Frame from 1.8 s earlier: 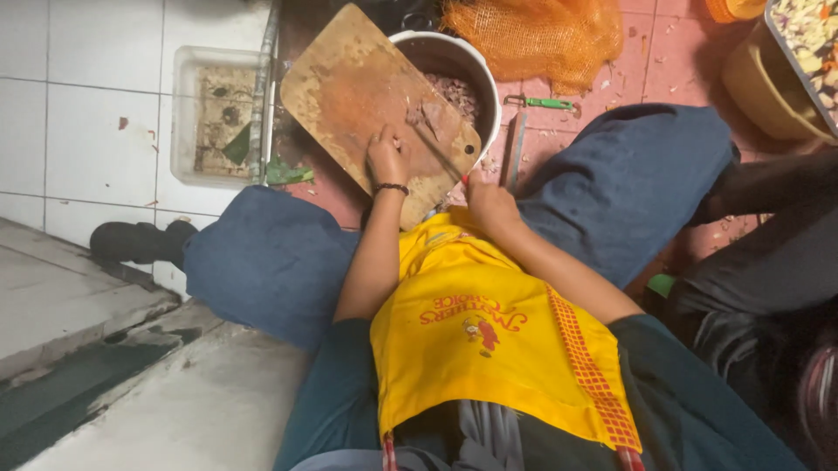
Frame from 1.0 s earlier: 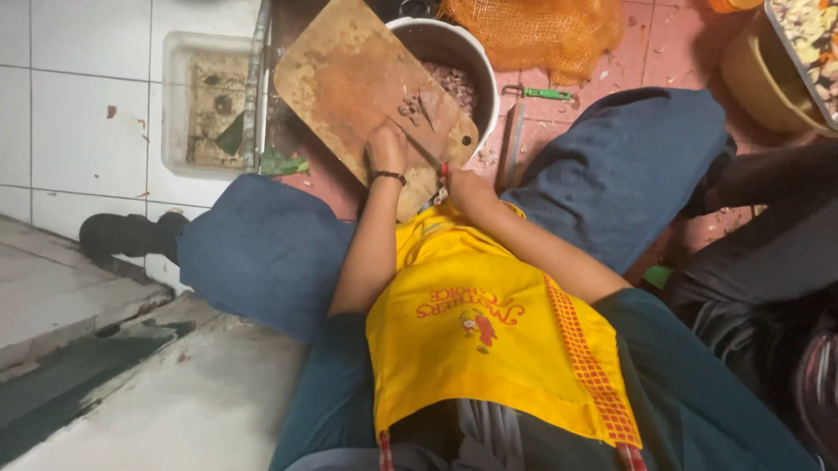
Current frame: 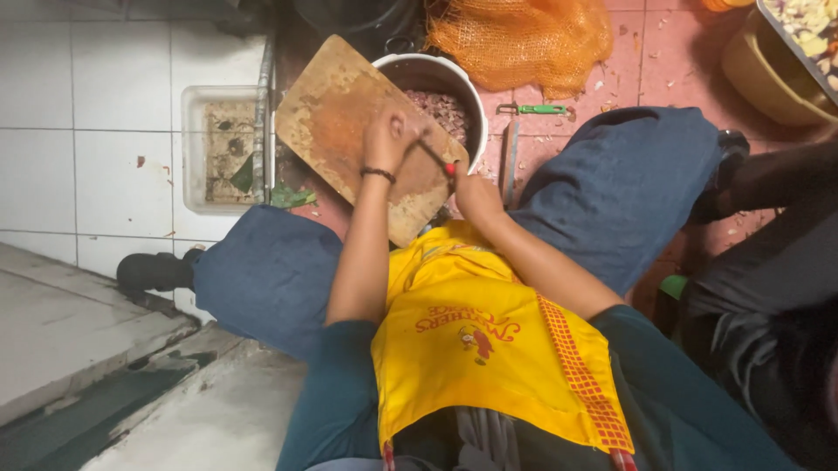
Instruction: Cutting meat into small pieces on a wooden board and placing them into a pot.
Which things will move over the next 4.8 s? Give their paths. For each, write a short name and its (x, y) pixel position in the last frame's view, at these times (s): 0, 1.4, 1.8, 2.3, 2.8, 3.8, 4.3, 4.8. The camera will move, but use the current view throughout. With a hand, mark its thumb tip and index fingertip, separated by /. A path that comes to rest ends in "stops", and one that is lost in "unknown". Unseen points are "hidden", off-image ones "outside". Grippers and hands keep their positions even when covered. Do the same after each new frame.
red-handled knife: (439, 158) (433, 183) (419, 165) (416, 161) (430, 173) (442, 180) (444, 178) (425, 165)
left hand: (415, 132)/(404, 123) (402, 159)/(395, 154) (400, 155)/(396, 150) (402, 154)/(400, 149) (353, 145)/(351, 143) (407, 150)/(405, 149) stops
right hand: (462, 184)/(461, 170) (455, 206)/(465, 205) (441, 187)/(445, 186) (439, 187)/(444, 181) (453, 197)/(458, 188) (468, 206)/(474, 204) (461, 207)/(471, 200) (443, 213)/(450, 188)

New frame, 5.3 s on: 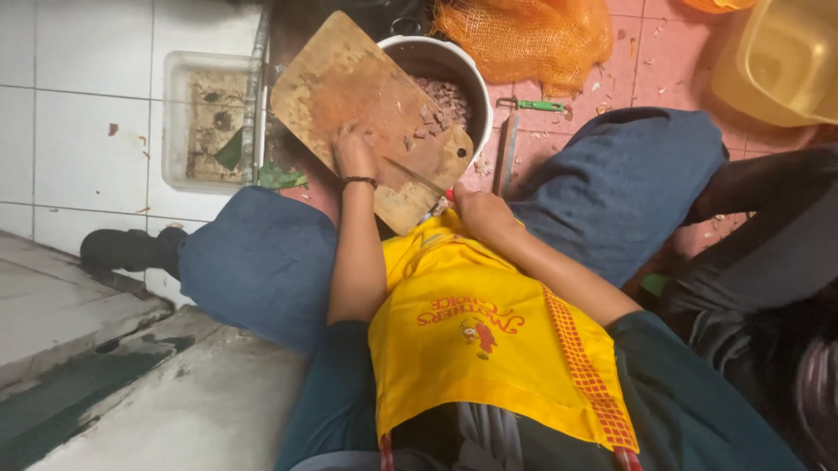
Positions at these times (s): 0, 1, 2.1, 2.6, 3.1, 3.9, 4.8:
wooden cutting board: (369, 119) (369, 119) (369, 119) (369, 119) (369, 119) (371, 120) (304, 142)
red-handled knife: (426, 182) (425, 154) (426, 158) (445, 161) (440, 171) (416, 185) hidden
small chunk of meat: (354, 130) (396, 132) (394, 138) (395, 146) (401, 145) (400, 152) hidden
pile of diced meat: (446, 102) (446, 102) (446, 102) (446, 102) (446, 102) (446, 102) (423, 116)
left hand: (363, 130)/(367, 119) (401, 137)/(401, 134) (398, 139)/(393, 139) (396, 148)/(399, 143) (406, 141)/(400, 141) (349, 150)/(310, 142) (279, 170)/(251, 159)
right hand: (456, 203)/(463, 196) (452, 179)/(452, 171) (449, 183)/(453, 175) (469, 192)/(474, 187) (460, 198)/(468, 194) (443, 207)/(448, 194) (469, 123)/(473, 123)

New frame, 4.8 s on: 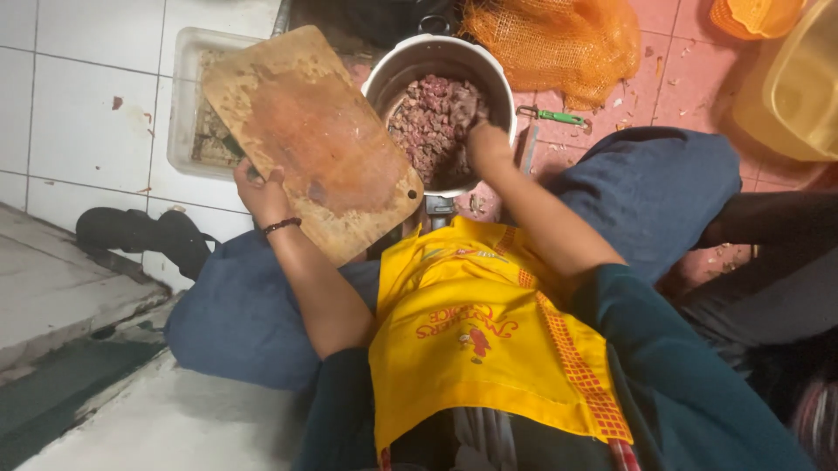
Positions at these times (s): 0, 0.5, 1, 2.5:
right hand: (479, 135)/(483, 135) (476, 120)/(478, 124) (468, 124)/(468, 125) (489, 143)/(481, 133)

